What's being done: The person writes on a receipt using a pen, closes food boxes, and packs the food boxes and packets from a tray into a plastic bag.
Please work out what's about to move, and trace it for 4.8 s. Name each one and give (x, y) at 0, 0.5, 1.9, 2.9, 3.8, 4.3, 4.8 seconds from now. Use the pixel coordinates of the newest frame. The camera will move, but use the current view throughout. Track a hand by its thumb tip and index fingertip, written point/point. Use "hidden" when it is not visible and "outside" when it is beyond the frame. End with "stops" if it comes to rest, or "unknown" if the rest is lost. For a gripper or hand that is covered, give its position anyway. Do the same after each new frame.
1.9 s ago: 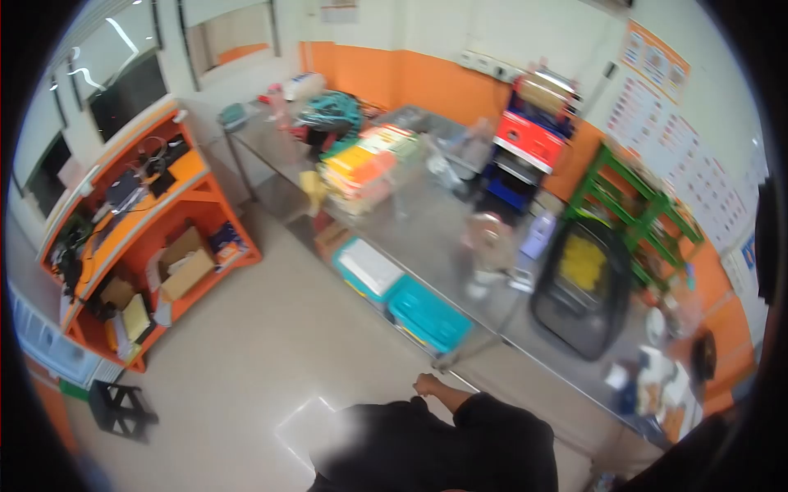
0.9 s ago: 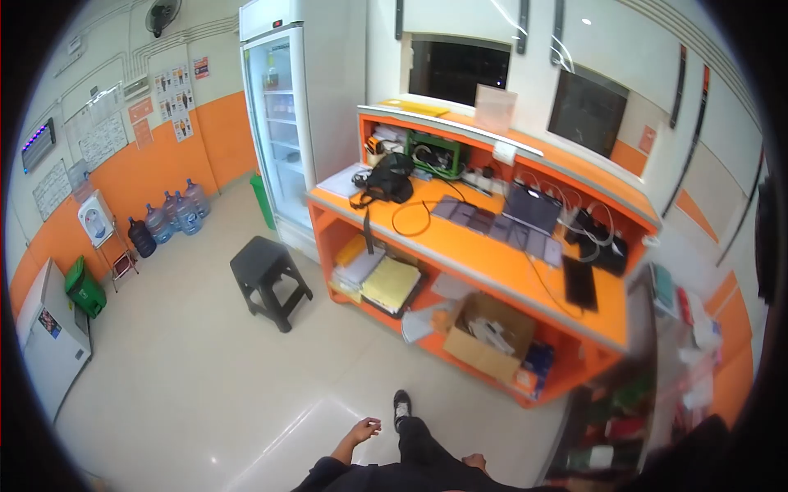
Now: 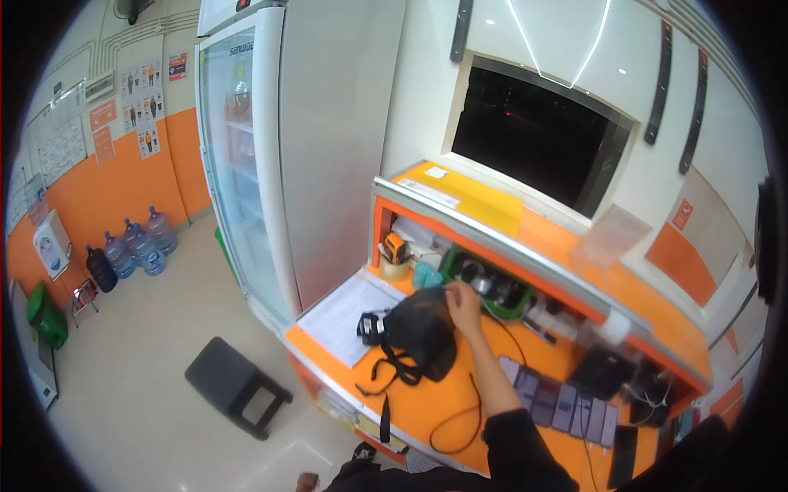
left hand: (312, 469)/(314, 470) (337, 381)/(337, 384) outside unknown
right hand: (451, 292)/(451, 288) (408, 251)/(408, 249) unknown

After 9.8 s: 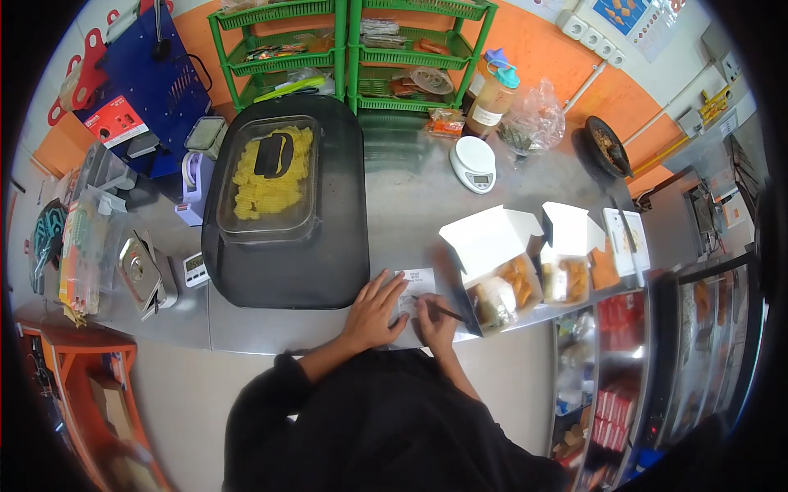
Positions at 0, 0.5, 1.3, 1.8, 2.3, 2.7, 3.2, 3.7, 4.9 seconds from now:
black pen: (442, 310) (445, 311) (414, 286) stops
orange Mang Katsu food box: (502, 293) (502, 293) (504, 293) (492, 297) (484, 297) (488, 298) (484, 302) (496, 294) (496, 294)
left hand: (405, 316)/(404, 282) (405, 316)/(405, 283) (464, 270)/(454, 257) (442, 296)/(436, 289) (452, 305)/(444, 295) (468, 322)/(464, 289) (461, 336)/(462, 322) (521, 277)/(515, 268) (559, 310)/(563, 287)
right hand: (421, 301)/(422, 299) (428, 300)/(428, 295) (537, 227)/(542, 222) (550, 285)/(553, 262) (537, 303)/(541, 279) (525, 322)/(534, 293) (517, 326)/(520, 308) (601, 249)/(605, 242) (593, 300)/(598, 281)

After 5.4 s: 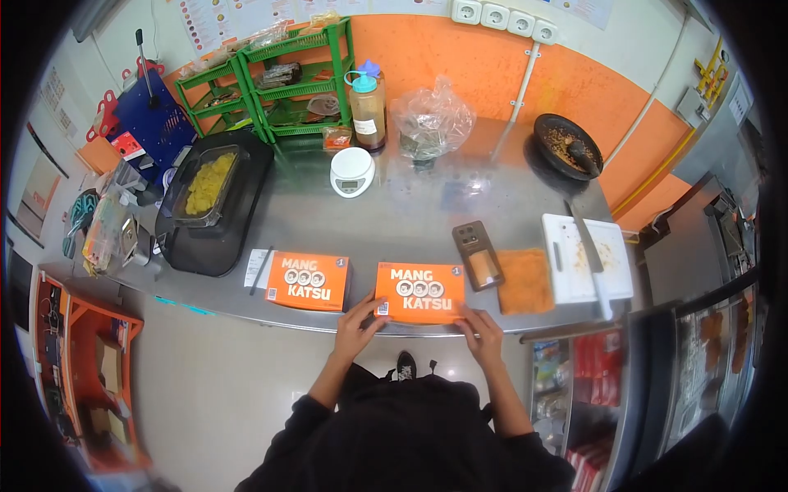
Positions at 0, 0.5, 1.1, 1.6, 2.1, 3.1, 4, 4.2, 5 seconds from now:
left hand: (387, 318)/(382, 299) (389, 317)/(382, 299) (396, 323)/(384, 311) (398, 319)/(388, 310) (402, 268)/(391, 267) (358, 272)/(356, 266) (285, 276)/(269, 241) (291, 280)/(275, 241) (301, 281)/(295, 255)
right hand: (458, 323)/(463, 304) (461, 314)/(463, 308) (385, 309)/(379, 284) (514, 271)/(518, 264) (438, 276)/(442, 254) (404, 301)/(408, 290) (286, 259)/(288, 239) (330, 239)/(341, 225) (336, 321)/(341, 322)

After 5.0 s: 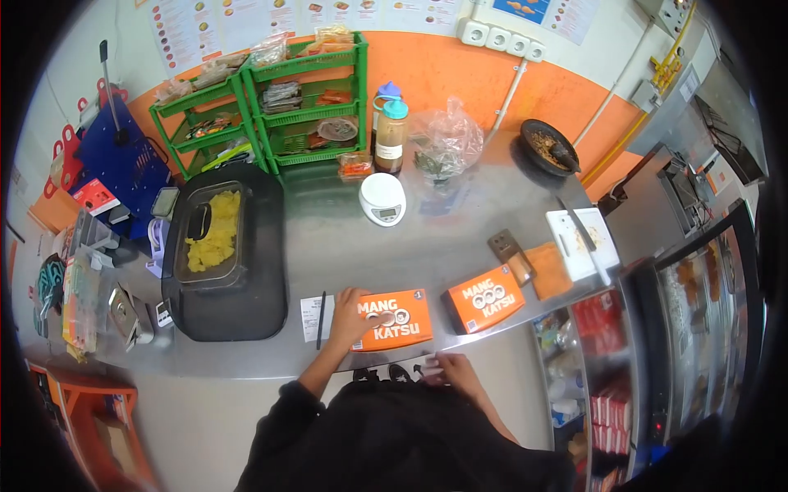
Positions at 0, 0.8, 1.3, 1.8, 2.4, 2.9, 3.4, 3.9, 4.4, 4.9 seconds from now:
white paper receipt: (316, 319) (316, 319) (316, 319) (316, 319) (316, 319) (326, 312) (324, 325) (322, 341) (178, 378) (113, 333)
orange Mang Katsu food box: (390, 320) (385, 322) (490, 292) (491, 293) (377, 351) (354, 374) (351, 371) (309, 391) (196, 432) (110, 377)
left hand: (391, 322)/(369, 297) (349, 336)/(344, 330) (464, 324)/(460, 317) (475, 309)/(443, 298) (370, 383)/(342, 376) (336, 405)/(315, 387) (329, 402)/(308, 382) (279, 427)/(266, 400) (184, 461)/(184, 448) (97, 394)/(103, 385)
right hand: (435, 348)/(430, 347) (421, 327)/(427, 309) (530, 281)/(520, 283) (523, 289)/(510, 285) (413, 314)/(402, 318) (330, 315)/(339, 293) (404, 264)/(403, 255) (316, 357)/(303, 357) (177, 393)/(178, 399) (103, 343)/(105, 348)

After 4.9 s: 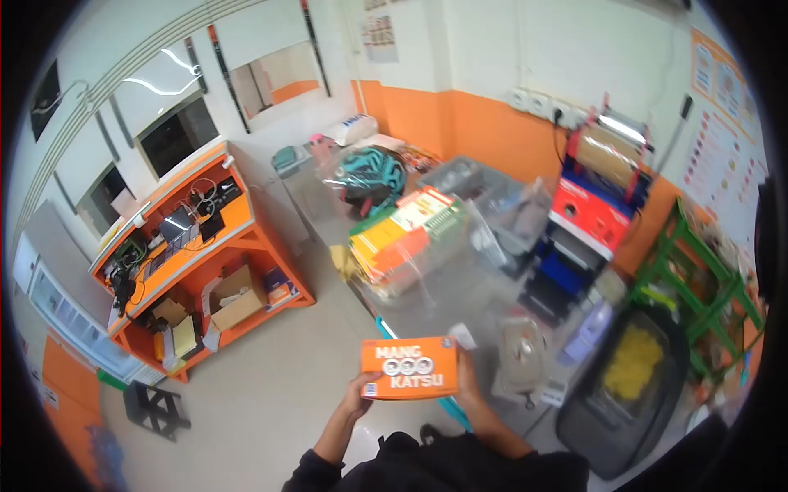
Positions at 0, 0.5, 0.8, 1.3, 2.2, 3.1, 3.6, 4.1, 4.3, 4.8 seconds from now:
white paper receipt: (462, 336) (508, 275) (493, 302) stops
orange Mang Katsu food box: (409, 368) (440, 314) (443, 313) (448, 303) (449, 301) (442, 303) (446, 303) (505, 263) (507, 274) (507, 270)
left hand: (378, 373)/(389, 366) (415, 315)/(414, 308) (418, 322)/(402, 302) (436, 334)/(439, 311) (435, 328)/(437, 310) (431, 327)/(440, 316) (434, 327)/(443, 287) (492, 288)/(500, 246) (494, 297)/(508, 259) (444, 327)/(455, 298)
right hand: (456, 345)/(444, 344) (509, 282)/(506, 272) (558, 285)/(559, 292) (587, 341)/(588, 344) (576, 360)/(576, 362) (442, 336)/(446, 340) (448, 343)/(452, 350) (597, 341)/(593, 345) (587, 340)/(584, 344) (573, 356)/(571, 359)

